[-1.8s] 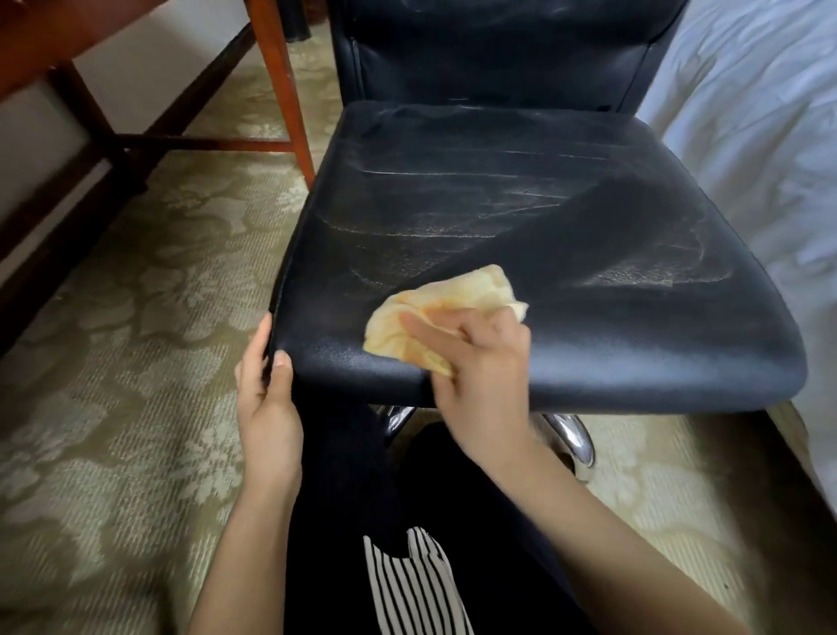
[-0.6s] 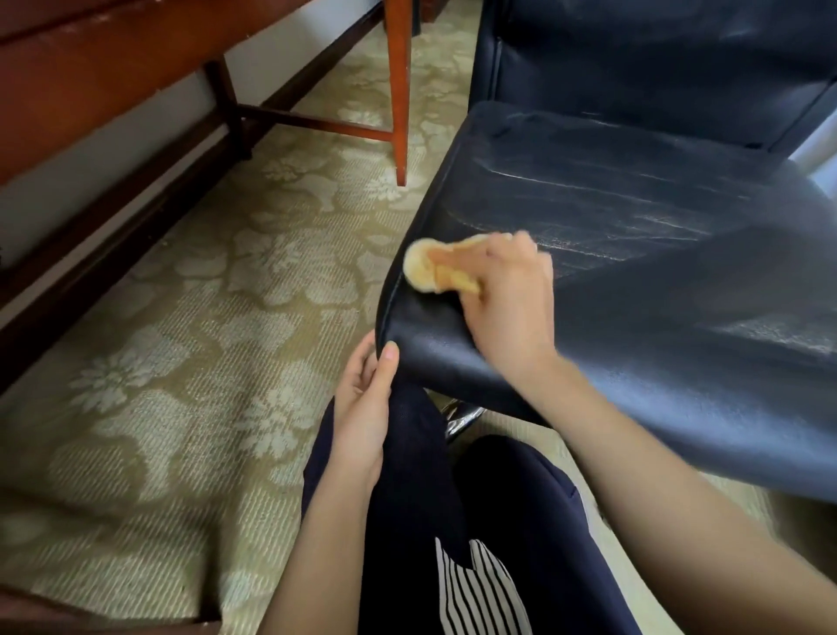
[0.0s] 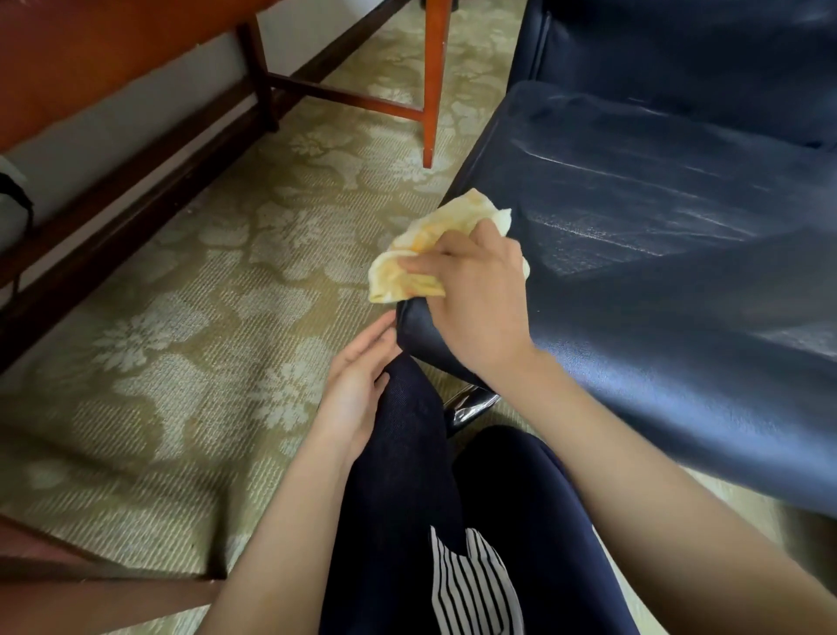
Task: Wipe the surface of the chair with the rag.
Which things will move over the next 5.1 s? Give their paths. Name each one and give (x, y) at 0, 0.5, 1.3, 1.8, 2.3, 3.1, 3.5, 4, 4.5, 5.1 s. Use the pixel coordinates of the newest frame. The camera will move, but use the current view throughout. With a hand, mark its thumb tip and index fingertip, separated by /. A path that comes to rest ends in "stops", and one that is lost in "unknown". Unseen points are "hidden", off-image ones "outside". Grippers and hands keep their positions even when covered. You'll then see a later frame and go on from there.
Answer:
yellow stained rag: (432, 249) (560, 306) (522, 245) (618, 207) (488, 183) (541, 148) (463, 189) (495, 155) (542, 197) (800, 225)
black leather swivel chair: (647, 229) (663, 222) (676, 205) (680, 174) (669, 188) (669, 164) (655, 178) (661, 161) (674, 175) (665, 191)
left hand: (399, 331)/(402, 314) (462, 282)/(437, 248) (439, 202)/(442, 209) (439, 209)/(440, 218) (426, 212)/(439, 220) (434, 203)/(442, 218) (427, 204)/(434, 221) (446, 213)/(442, 220) (441, 225)/(441, 230) (435, 225)/(436, 218)
right hand: (442, 276)/(406, 260) (587, 356)/(558, 296) (509, 282)/(499, 247) (636, 217)/(621, 205) (484, 204)/(471, 189) (561, 154)/(554, 150) (453, 217)/(434, 203) (528, 157)/(505, 140) (573, 226)/(536, 201) outside/(816, 230)

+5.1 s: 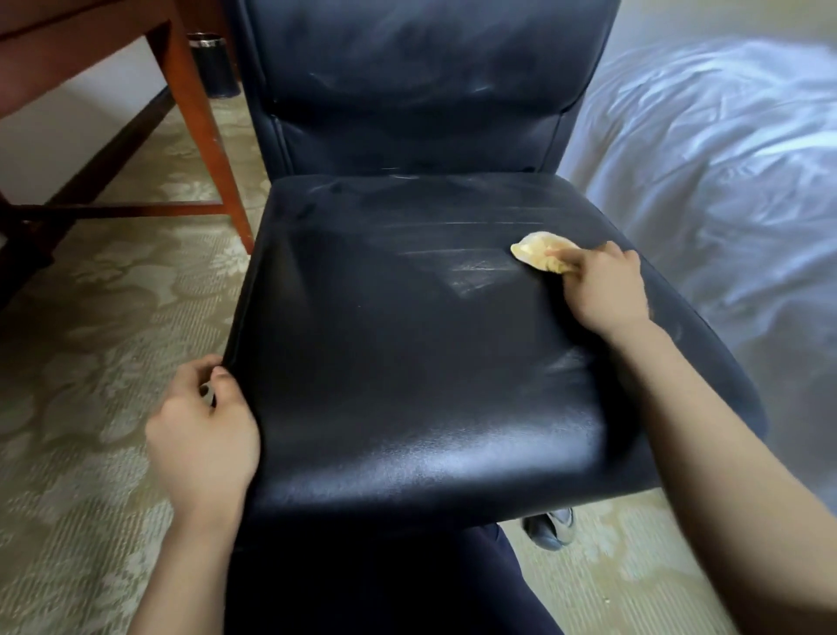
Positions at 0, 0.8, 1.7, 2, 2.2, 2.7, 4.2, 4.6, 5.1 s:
yellow stained rag: (545, 251) (668, 346) (515, 375) (485, 469) (539, 453) (620, 316) (571, 599) (579, 517) (462, 362)
black leather swivel chair: (432, 262) (443, 269) (472, 274) (478, 285) (470, 291) (468, 293) (478, 306) (478, 309) (471, 304)
left hand: (215, 373)/(219, 360) (492, 395)/(460, 345) (365, 368)/(358, 324) (396, 374)/(390, 325) (399, 377)/(388, 327) (391, 381)/(385, 338) (364, 372)/(367, 334) stops
right hand: (578, 270)/(558, 251) (715, 387)/(681, 345) (520, 421)/(489, 381) (511, 534)/(463, 504) (574, 483)/(530, 454) (646, 349)/(621, 315) outside/(570, 605) (593, 528)/(569, 488) (479, 382)/(460, 358)

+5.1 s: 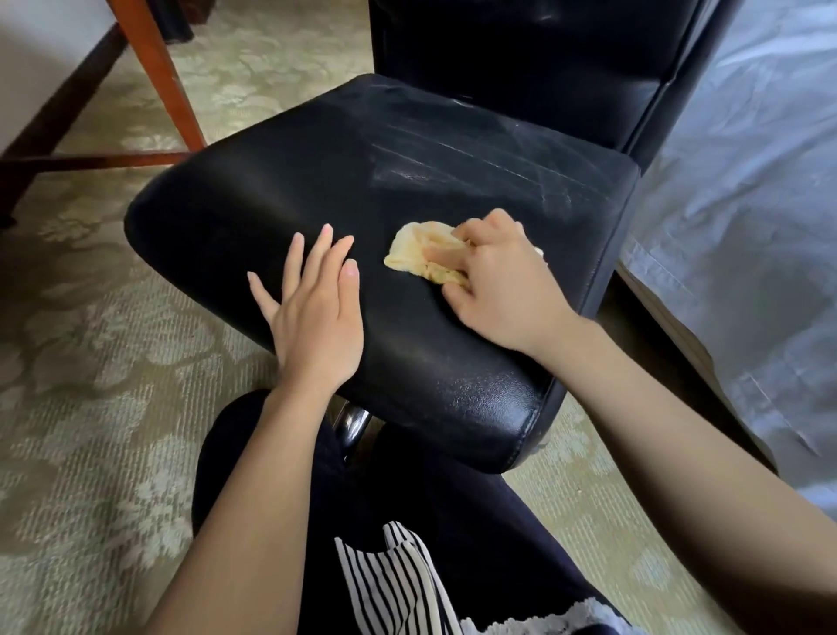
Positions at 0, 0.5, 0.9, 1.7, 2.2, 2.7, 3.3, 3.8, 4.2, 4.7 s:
yellow stained rag: (432, 251) (482, 349) (445, 231) (479, 302) (606, 209) (537, 308) (637, 235) (588, 286) (550, 306) (683, 240)
black leather swivel chair: (438, 196) (435, 198) (428, 188) (447, 190) (453, 171) (464, 174) (467, 177) (477, 188) stops
left hand: (339, 262)/(344, 232) (330, 258)/(339, 230) (327, 258)/(337, 230) (311, 243)/(312, 223) (525, 293)/(488, 227) (485, 272)/(478, 234) (434, 261)/(455, 249) (423, 255)/(416, 229) (414, 259)/(410, 233) (422, 260)/(416, 233)
right hand: (448, 266)/(431, 250) (509, 362)/(479, 357) (464, 238)/(439, 221) (513, 326)/(479, 305) (627, 238)/(610, 206) (530, 351)/(523, 309) (639, 262)/(638, 229) (560, 317)/(581, 280) (539, 344)/(549, 297) (667, 263)/(679, 226)

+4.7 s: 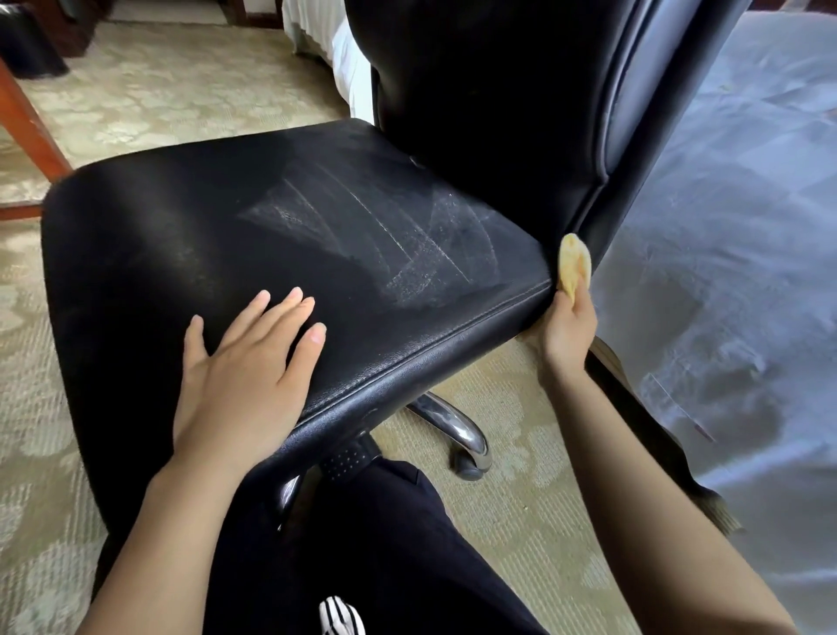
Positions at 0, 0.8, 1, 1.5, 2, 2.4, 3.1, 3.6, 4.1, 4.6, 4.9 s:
yellow stained rag: (573, 267) (512, 300) (527, 277) (557, 284) (375, 428) (405, 390) (484, 310) (370, 363) (458, 250) (296, 315) (449, 277)
black leather swivel chair: (366, 242) (367, 245) (372, 242) (366, 243) (361, 252) (369, 256) (354, 252) (343, 244) (337, 235) (343, 236) (342, 226)
left hand: (316, 326)/(315, 290) (314, 327)/(313, 290) (320, 327)/(318, 291) (317, 317)/(323, 292) (275, 292)/(321, 299) (275, 304)/(317, 302) (279, 312)/(316, 301) (243, 314)/(276, 301) (211, 308)/(236, 286) (216, 305)/(235, 283) (223, 310)/(250, 287)
right hand: (563, 289)/(568, 254) (528, 326)/(512, 301) (548, 303)/(534, 280) (555, 313)/(548, 278) (370, 471)/(334, 447) (417, 398)/(395, 389) (484, 336)/(471, 307) (381, 378)/(361, 367) (466, 248)/(471, 242) (291, 347)/(279, 333) (453, 278)/(455, 268)

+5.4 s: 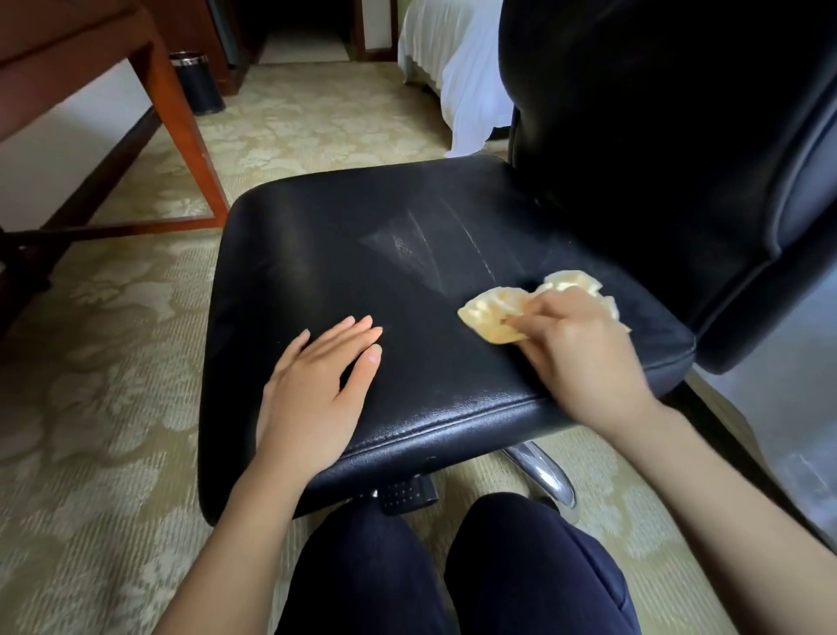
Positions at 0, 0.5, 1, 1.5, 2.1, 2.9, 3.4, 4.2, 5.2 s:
yellow stained rag: (521, 309) (502, 358) (539, 326) (536, 258) (497, 297) (515, 323) (484, 319) (457, 363) (420, 293)
black leather swivel chair: (471, 268) (467, 273) (466, 278) (454, 267) (447, 241) (453, 255) (455, 252) (472, 266) (458, 247)
left hand: (372, 344)/(383, 319) (373, 347)/(382, 323) (373, 351)/(385, 326) (379, 347)/(388, 318) (381, 346)/(387, 319) (385, 347)/(387, 319) (385, 349)/(388, 320) (385, 286)/(372, 251) (367, 295)/(358, 253)
right hand: (523, 341)/(517, 336) (552, 336)/(545, 318) (619, 249)/(610, 235) (534, 185)/(512, 176) (506, 283)/(526, 272) (541, 271)/(521, 226) (493, 352)/(471, 315) (468, 392)/(451, 365) (438, 322)/(424, 311)

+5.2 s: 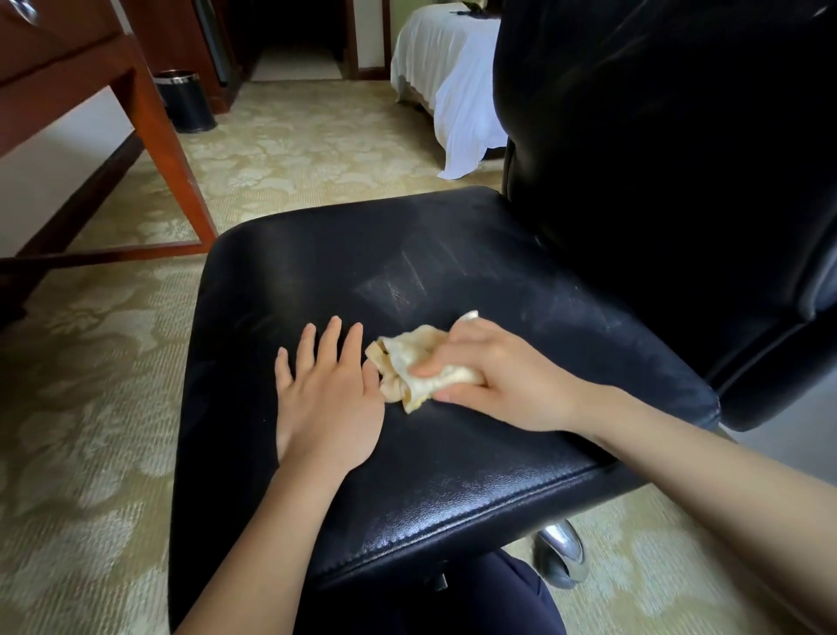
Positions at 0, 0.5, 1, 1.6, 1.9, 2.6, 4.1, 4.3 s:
yellow stained rag: (418, 363) (356, 278) (390, 331) (368, 367) (355, 302) (395, 305) (401, 215) (406, 222)
black leather swivel chair: (458, 301) (442, 348) (446, 279) (442, 289) (488, 305) (454, 255) (433, 299) (435, 300)
left hand: (359, 356)/(349, 307) (359, 349)/(313, 304) (336, 359)/(294, 321) (313, 366)/(312, 309) (322, 361)/(326, 315) (362, 311)/(338, 263) stops
right hand: (438, 389)/(422, 375) (370, 282)/(363, 270) (423, 345)/(402, 341) (394, 351)/(373, 346) (380, 308)/(378, 297) (411, 299)/(393, 291) (425, 224)/(412, 208) (430, 232)/(407, 213)

